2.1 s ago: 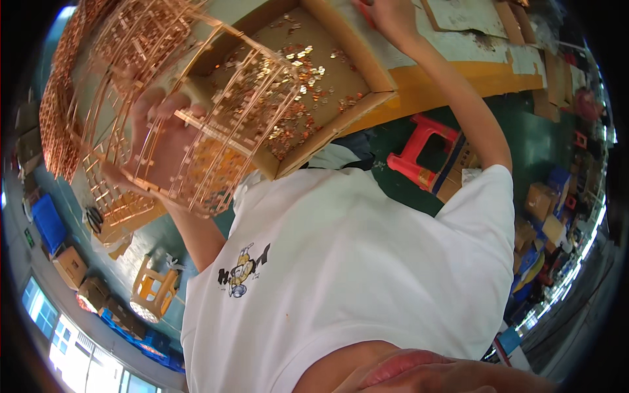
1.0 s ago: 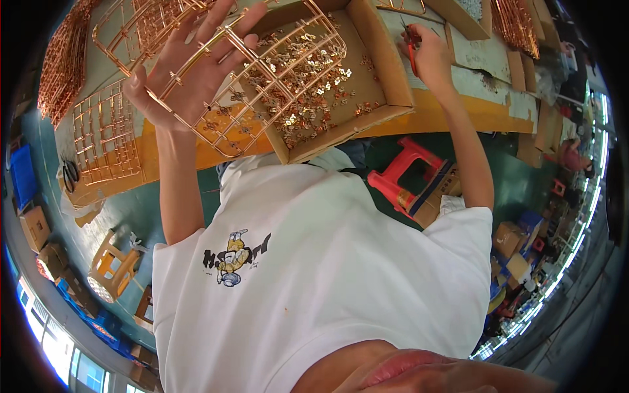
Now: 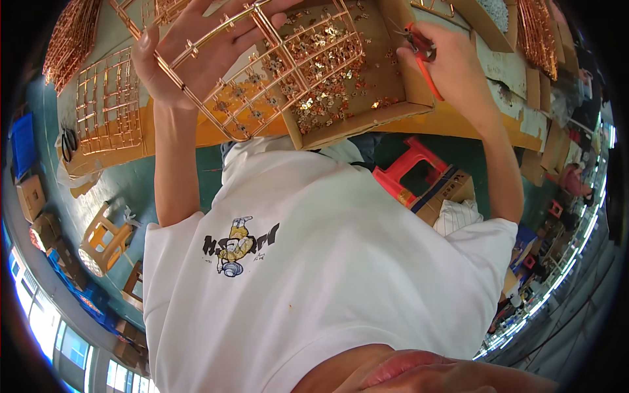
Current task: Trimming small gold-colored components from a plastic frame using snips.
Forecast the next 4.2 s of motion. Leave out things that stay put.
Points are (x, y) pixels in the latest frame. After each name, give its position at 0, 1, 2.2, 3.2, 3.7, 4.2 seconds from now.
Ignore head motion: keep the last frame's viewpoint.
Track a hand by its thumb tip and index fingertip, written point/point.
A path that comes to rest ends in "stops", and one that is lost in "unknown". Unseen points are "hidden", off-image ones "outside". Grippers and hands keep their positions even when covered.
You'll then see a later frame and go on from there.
copper-colored plastic grid frame with small gold components: (263, 54) (279, 79) hidden hidden hidden (293, 61)
orange-handled snips: (420, 51) (382, 56) (386, 64) (388, 61) (385, 60) (395, 63)
left hand: (117, 47)/outside (147, 8)/outside unknown
right hand: (402, 50)/(408, 33) (374, 74)/(422, 61) (383, 76)/(411, 62) (382, 78)/(429, 67) (383, 61)/(405, 57) (409, 68)/(427, 67)

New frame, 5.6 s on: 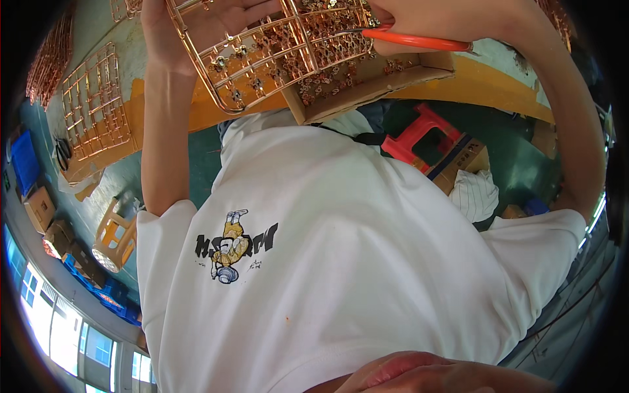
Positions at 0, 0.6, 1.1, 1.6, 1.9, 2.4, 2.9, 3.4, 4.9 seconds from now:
orange-handled snips: (393, 36) (391, 33) (389, 28) (392, 29) (413, 25) (403, 41) (407, 22) (408, 15) (391, 19)
right hand: (401, 30)/(422, 28) (394, 32)/(431, 27) (377, 31)/(420, 23) (397, 19)/(409, 16) (422, 18)/(450, 19) (409, 31)/(427, 33) (416, 29)/(440, 28) (411, 17)/(443, 18) (392, 12)/(411, 9)

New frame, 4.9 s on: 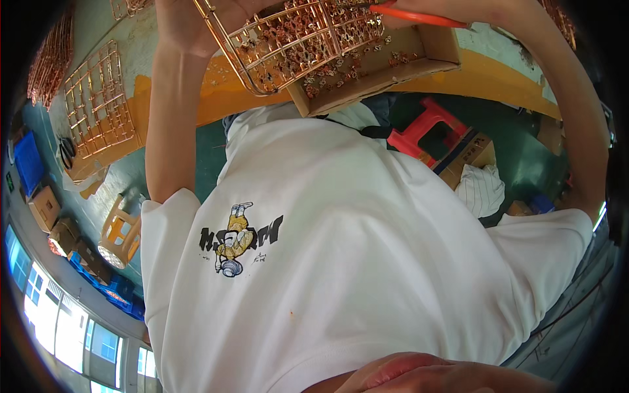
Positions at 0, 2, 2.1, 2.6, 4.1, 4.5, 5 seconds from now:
orange-handled snips: (401, 13) (405, 20) (411, 13) (411, 30) (399, 34) (422, 25) (389, 34)
right hand: (401, 5)/(421, 3) (414, 8)/(432, 13) (430, 9)/(447, 11) (424, 22)/(441, 22) (411, 32)/(450, 35) (432, 21)/(473, 20) (396, 18)/(415, 9)

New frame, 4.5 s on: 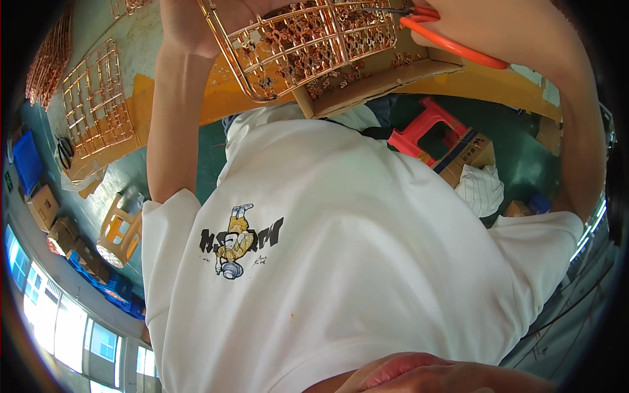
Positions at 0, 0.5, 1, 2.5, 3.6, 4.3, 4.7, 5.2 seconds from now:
orange-handled snips: (428, 28) (393, 36) (408, 37) (387, 41) (413, 20) (391, 46) (414, 28) (388, 37)
right hand: (437, 24)/(479, 23) (401, 20)/(420, 10) (455, 54)/(477, 58) (426, 34)/(441, 38) (421, 62)/(445, 70) (436, 42)/(439, 34) (411, 54)/(444, 68) (403, 27)/(419, 23)

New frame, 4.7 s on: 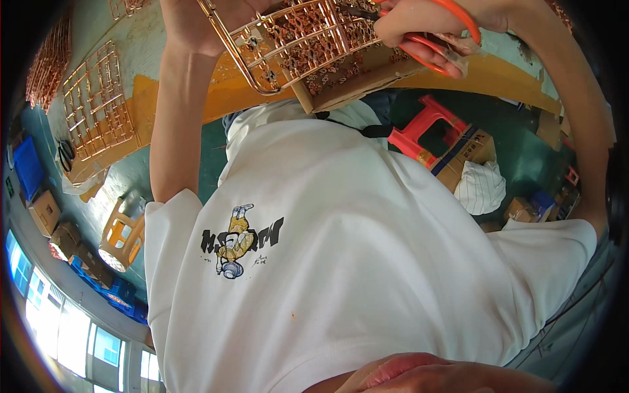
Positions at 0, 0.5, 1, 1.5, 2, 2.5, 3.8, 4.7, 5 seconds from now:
orange-handled snips: (408, 20) (383, 30) (388, 26) (390, 30) (388, 39) (428, 30) (378, 32) (372, 19) (390, 23)
right hand: (406, 45)/(439, 59) (397, 19)/(413, 15) (396, 16)/(412, 12) (402, 22)/(406, 15) (411, 31)/(416, 23) (449, 29)/(464, 25) (395, 33)/(421, 31) (378, 4)/(405, 11) (395, 17)/(423, 15)

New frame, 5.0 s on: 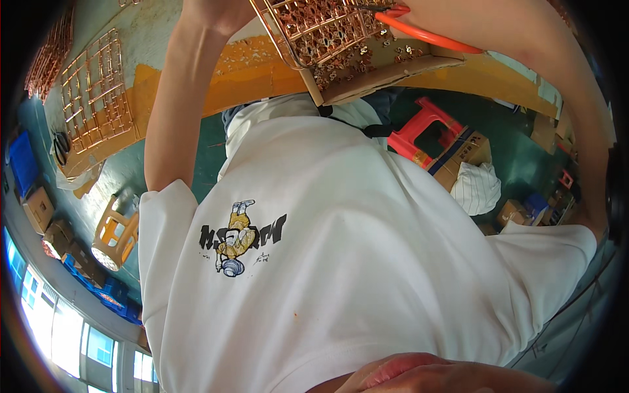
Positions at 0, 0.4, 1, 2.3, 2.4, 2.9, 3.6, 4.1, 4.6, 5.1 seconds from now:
copper-colored plastic grid frame with small gold components: (329, 16) (328, 14) (324, 20) (331, 11) (328, 11) (332, 8) (342, 5) outside outside (90, 85)
orange-handled snips: (405, 23) (415, 26) (390, 21) (391, 13) (389, 13) (410, 15) outside (437, 10) (495, 22) hidden
right hand: (411, 17)/(436, 18) (432, 7)/(461, 17) (412, 7)/(460, 23) (388, 4)/(440, 19) (396, 6)/(449, 21) outside outside/(435, 1) outside/(471, 11) (477, 7)/(494, 13) outside

